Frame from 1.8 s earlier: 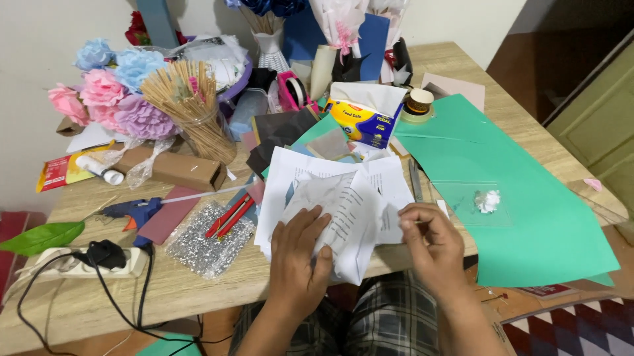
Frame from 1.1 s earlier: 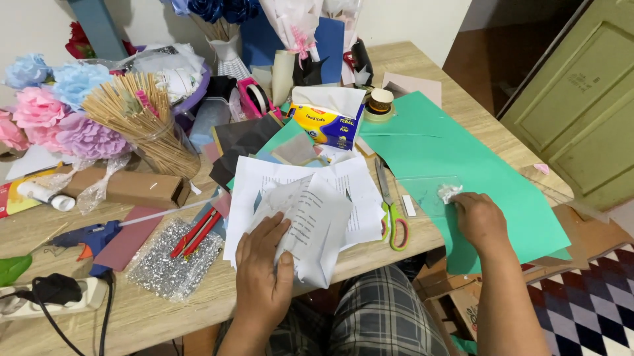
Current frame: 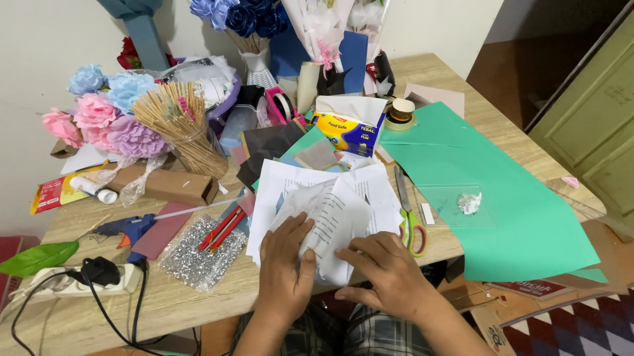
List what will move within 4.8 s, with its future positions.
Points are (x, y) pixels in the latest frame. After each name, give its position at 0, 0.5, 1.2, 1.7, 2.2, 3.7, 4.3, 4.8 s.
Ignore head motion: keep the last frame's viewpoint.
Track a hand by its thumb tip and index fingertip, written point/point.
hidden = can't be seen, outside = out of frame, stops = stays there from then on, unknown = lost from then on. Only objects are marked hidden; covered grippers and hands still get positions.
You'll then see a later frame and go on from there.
left hand: (310, 252)/(311, 224) (333, 262)/(332, 233) (343, 269)/(341, 239) (341, 268)/(338, 238) (336, 268)/(335, 237) (326, 261)/(326, 234) stops
right hand: (334, 297)/(340, 254) (361, 250)/(371, 249) (375, 238)/(378, 238) (374, 234)/(377, 238) (385, 229)/(385, 234) (469, 210)/(475, 211) (364, 278)/(361, 239) (374, 295)/(371, 273)

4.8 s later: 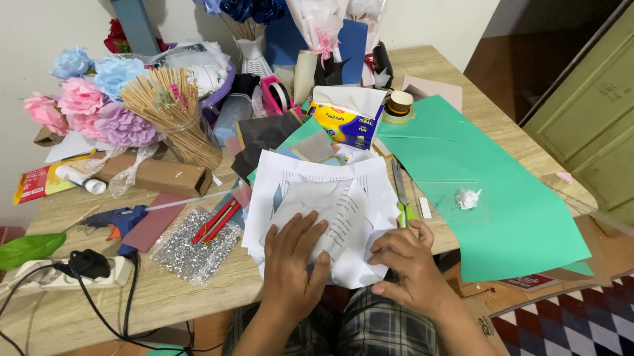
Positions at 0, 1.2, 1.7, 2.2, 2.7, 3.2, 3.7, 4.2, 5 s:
box wrapped in white printed paper: (317, 214) (318, 216) (318, 215) (318, 216) (315, 211) (299, 207) (307, 210) stops
left hand: (325, 254)/(325, 224) (339, 261)/(336, 231) (338, 260)/(335, 231) (338, 261)/(336, 231) (313, 245)/(316, 217) (253, 233)/(235, 199) (357, 274)/(341, 278) (347, 270)/(346, 277) (344, 269)/(341, 280)
right hand: (373, 289)/(370, 267) (350, 269)/(361, 273) (351, 270)/(354, 271) (353, 276)/(352, 272) (358, 296)/(362, 299) (363, 297)/(361, 294) (367, 279)/(367, 279) (363, 268)/(362, 254) (358, 275)/(352, 279)

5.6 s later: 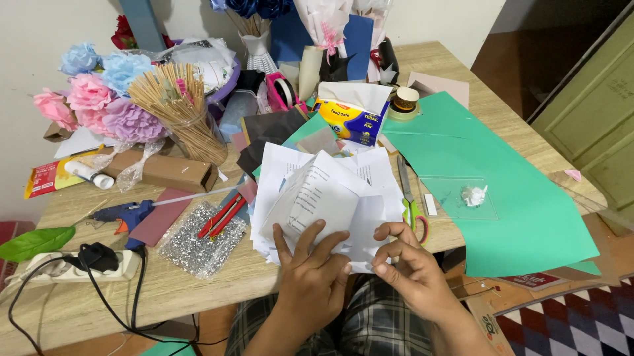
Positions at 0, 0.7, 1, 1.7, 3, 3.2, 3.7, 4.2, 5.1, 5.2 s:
small white strip of tape backing: hidden (450, 219) (477, 190) hidden hidden hidden hidden hidden hidden hidden
left hand: (346, 263)/(344, 273) (349, 266)/(338, 276) (349, 263)/(338, 274) (359, 286)/(348, 266) (347, 263)/(334, 223) (346, 260)/(334, 224) (344, 255)/(329, 219) stops
right hand: (377, 265)/(374, 267) (462, 219)/(462, 217) (489, 185)/(488, 184) (461, 183)/(473, 181) (362, 220)/(371, 204) (369, 210)/(370, 200) (362, 204)/(359, 197) (356, 205)/(356, 199) stops

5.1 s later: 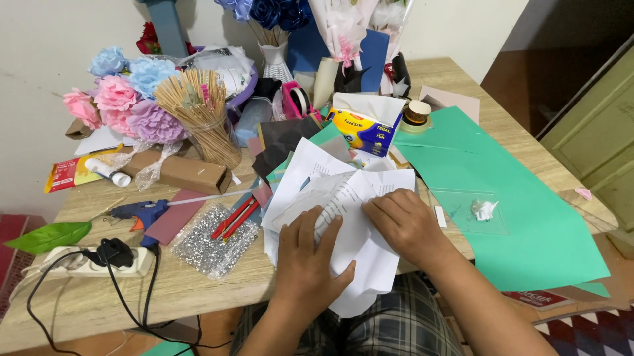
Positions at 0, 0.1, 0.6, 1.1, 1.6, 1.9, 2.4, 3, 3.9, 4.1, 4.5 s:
left hand: (353, 256)/(338, 221) (353, 257)/(339, 222) (353, 259)/(342, 224) (352, 260)/(342, 225) (351, 261)/(342, 225) (352, 262)/(342, 226) (354, 265)/(345, 229) stops
right hand: (370, 210)/(366, 203) (371, 209)/(366, 203) (379, 204)/(376, 206) (395, 200)/(390, 204) (495, 214)/(491, 215) (495, 211)/(484, 206) (378, 245)/(393, 199) (374, 213)/(374, 204) (374, 216)/(368, 206) (372, 214)/(368, 206) (368, 210)/(371, 207)

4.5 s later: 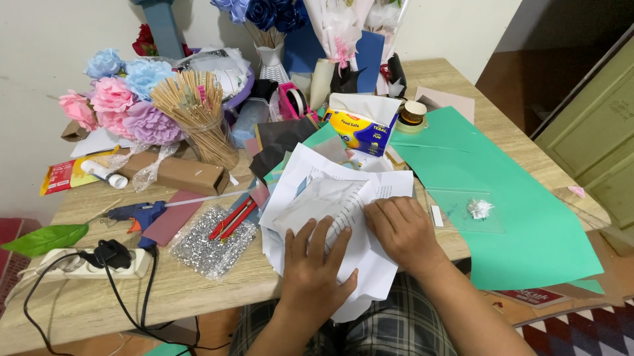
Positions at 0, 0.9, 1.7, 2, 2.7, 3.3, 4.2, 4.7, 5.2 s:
right hand: (367, 210)/(369, 207) (364, 212)/(366, 206) (368, 214)/(370, 211) (377, 212)/(375, 213) (412, 195)/(409, 194) (450, 171)/(446, 174) (472, 206)/(468, 198) outside/(567, 304) unknown

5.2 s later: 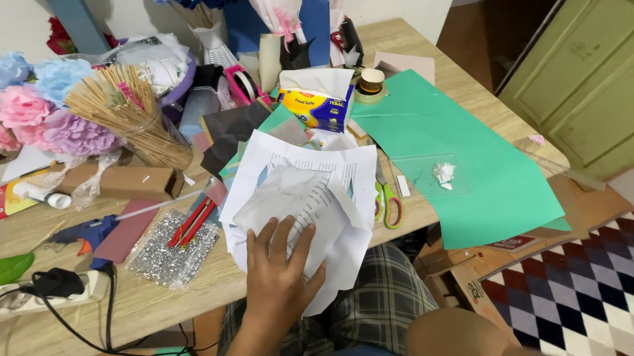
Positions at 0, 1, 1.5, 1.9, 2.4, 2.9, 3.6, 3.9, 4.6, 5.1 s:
box wrapped in white printed paper: (287, 203) (300, 213) (288, 215) (280, 222) (268, 222) (194, 213) (284, 183) (290, 193) (289, 194) (293, 197)
white paper sheet with diamond cutouts: (345, 181) (367, 202) (358, 198) (340, 191) (393, 177) (403, 137) (340, 187) (332, 177) stops
left hand: (322, 262)/(312, 231) (314, 275)/(312, 276) (283, 267)/(289, 266) (272, 263)/(281, 260) (265, 265)/(266, 266) (232, 266)/(200, 272) (298, 240)/(292, 224) (292, 244)/(301, 235) (282, 248)/(262, 232) (276, 247)/(257, 222)

